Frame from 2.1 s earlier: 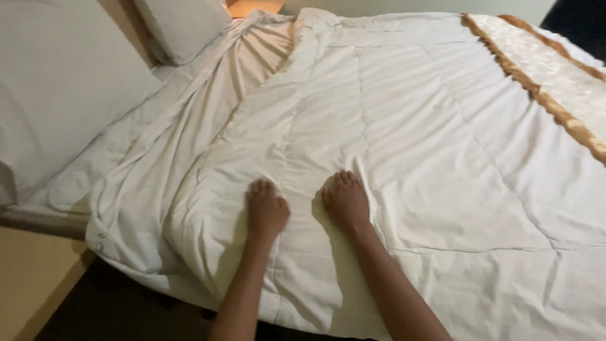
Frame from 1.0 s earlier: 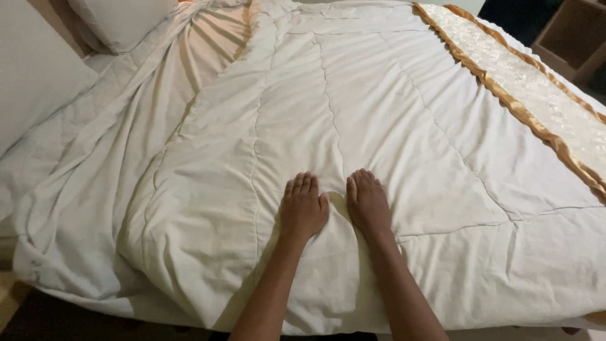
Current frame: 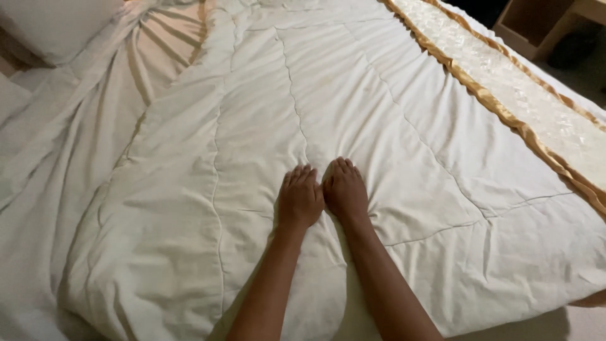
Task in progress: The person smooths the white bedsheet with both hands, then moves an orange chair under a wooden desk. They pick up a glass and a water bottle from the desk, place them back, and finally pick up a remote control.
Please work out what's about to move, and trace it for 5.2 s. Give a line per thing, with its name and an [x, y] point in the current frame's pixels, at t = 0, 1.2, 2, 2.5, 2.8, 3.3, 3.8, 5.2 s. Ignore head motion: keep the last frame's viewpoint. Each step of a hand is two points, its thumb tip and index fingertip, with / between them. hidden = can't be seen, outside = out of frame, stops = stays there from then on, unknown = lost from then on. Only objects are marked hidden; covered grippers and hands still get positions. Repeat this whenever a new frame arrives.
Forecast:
white quilted duvet: [322, 152] [334, 152] [337, 152] [338, 135] [351, 140] [346, 144] [323, 141] [318, 137]
left hand: [317, 184]/[313, 169] [324, 184]/[317, 167] [371, 198]/[352, 174] [405, 179]/[391, 153] [406, 189]/[395, 165] [371, 191]/[365, 174] [270, 173]/[258, 154] [267, 178]/[261, 160]
right hand: [330, 176]/[336, 161] [337, 176]/[341, 162] [409, 176]/[414, 171] [427, 171]/[438, 158] [427, 176]/[439, 165] [375, 179]/[392, 165] [297, 168]/[305, 157] [286, 167]/[290, 154]

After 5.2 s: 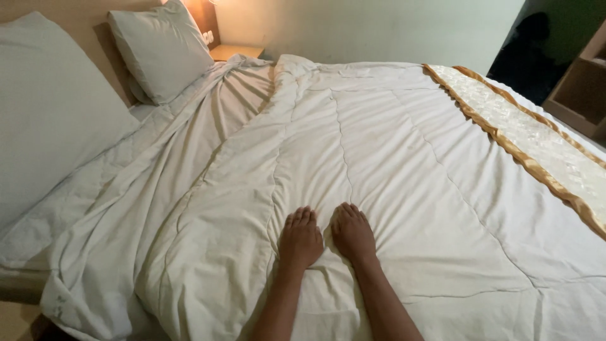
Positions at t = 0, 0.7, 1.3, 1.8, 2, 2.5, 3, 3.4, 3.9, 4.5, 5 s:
white quilted duvet: [369, 194] [369, 195] [368, 193] [367, 193] [370, 193] [371, 193] [373, 193] [370, 189] [383, 184] [387, 200] [404, 200]
left hand: [317, 228]/[311, 210] [316, 229]/[310, 211] [316, 227]/[310, 210] [316, 227]/[310, 210] [316, 227]/[311, 210] [318, 226]/[313, 209] [324, 227]/[317, 209] [381, 231]/[369, 211] [407, 224]/[397, 203] [407, 238]/[399, 218] [411, 243]/[404, 223]
right hand: [335, 220]/[339, 207] [336, 223]/[340, 208] [336, 221]/[340, 207] [336, 221]/[340, 206] [337, 221]/[341, 206] [338, 221]/[342, 206] [344, 227]/[348, 213] [393, 224]/[395, 214] [429, 218]/[434, 209] [430, 234]/[441, 222] [440, 232]/[447, 221]

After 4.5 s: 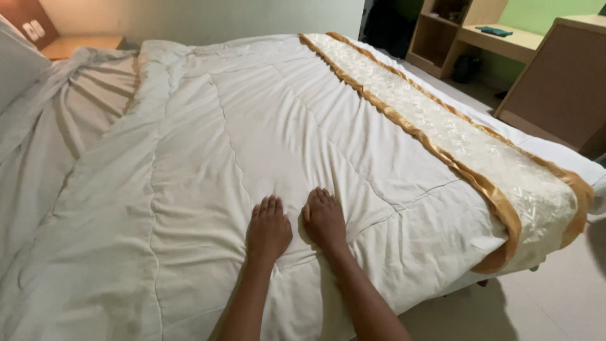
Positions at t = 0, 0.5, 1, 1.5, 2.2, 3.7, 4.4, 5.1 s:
white quilted duvet: [260, 185] [276, 180] [272, 180] [271, 179] [282, 175] stops
left hand: [287, 216]/[277, 198] [290, 220]/[282, 202] [294, 220]/[285, 203] [301, 221]/[293, 204] [305, 220]/[297, 203] [302, 213]/[294, 197] stops
right hand: [307, 205]/[315, 190] [315, 200]/[321, 188] [318, 207]/[324, 192] [326, 207]/[330, 193] [325, 206]/[331, 192] [322, 202]/[328, 188] stops

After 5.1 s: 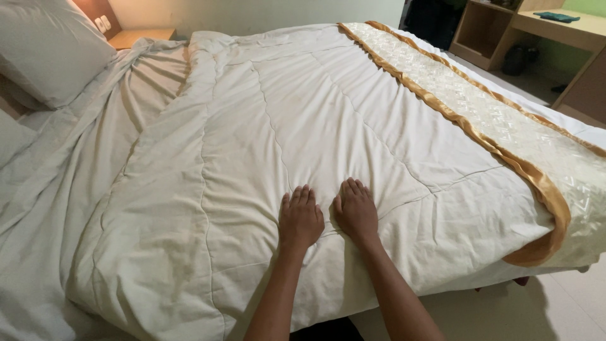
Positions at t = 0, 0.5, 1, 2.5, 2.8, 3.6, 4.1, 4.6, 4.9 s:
white quilted duvet: [303, 170] [301, 171] [300, 172] [298, 169] [303, 167] [273, 167] [257, 143] [233, 145] [230, 149]
left hand: [317, 206]/[310, 189] [315, 205]/[308, 190] [314, 206]/[307, 190] [313, 212]/[304, 195] [319, 210]/[309, 191] [282, 201]/[268, 188] [180, 200]/[157, 189] [133, 177]/[113, 168] [140, 186]/[122, 174]
right hand: [339, 196]/[346, 181] [337, 195]/[345, 181] [336, 196]/[343, 181] [336, 205]/[341, 188] [341, 204]/[346, 186] [287, 197]/[288, 178] [188, 190]/[187, 168] [141, 172]/[142, 154] [143, 174]/[146, 156]

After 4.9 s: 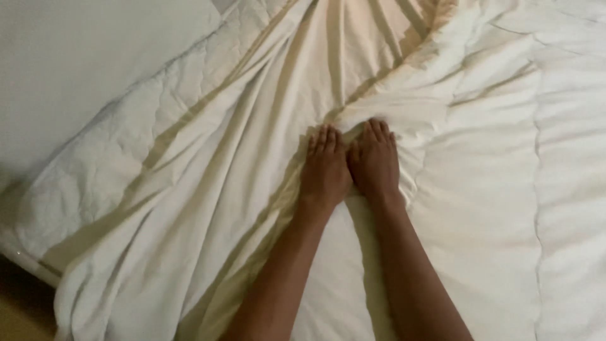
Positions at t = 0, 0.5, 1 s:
white quilted duvet: [473, 180] [512, 192] outside
left hand: [344, 154]/[337, 129] [353, 200]/[342, 170] [408, 337]/[401, 295]
right hand: [355, 143]/[369, 122] [362, 190]/[372, 164] [425, 278]/[434, 252]

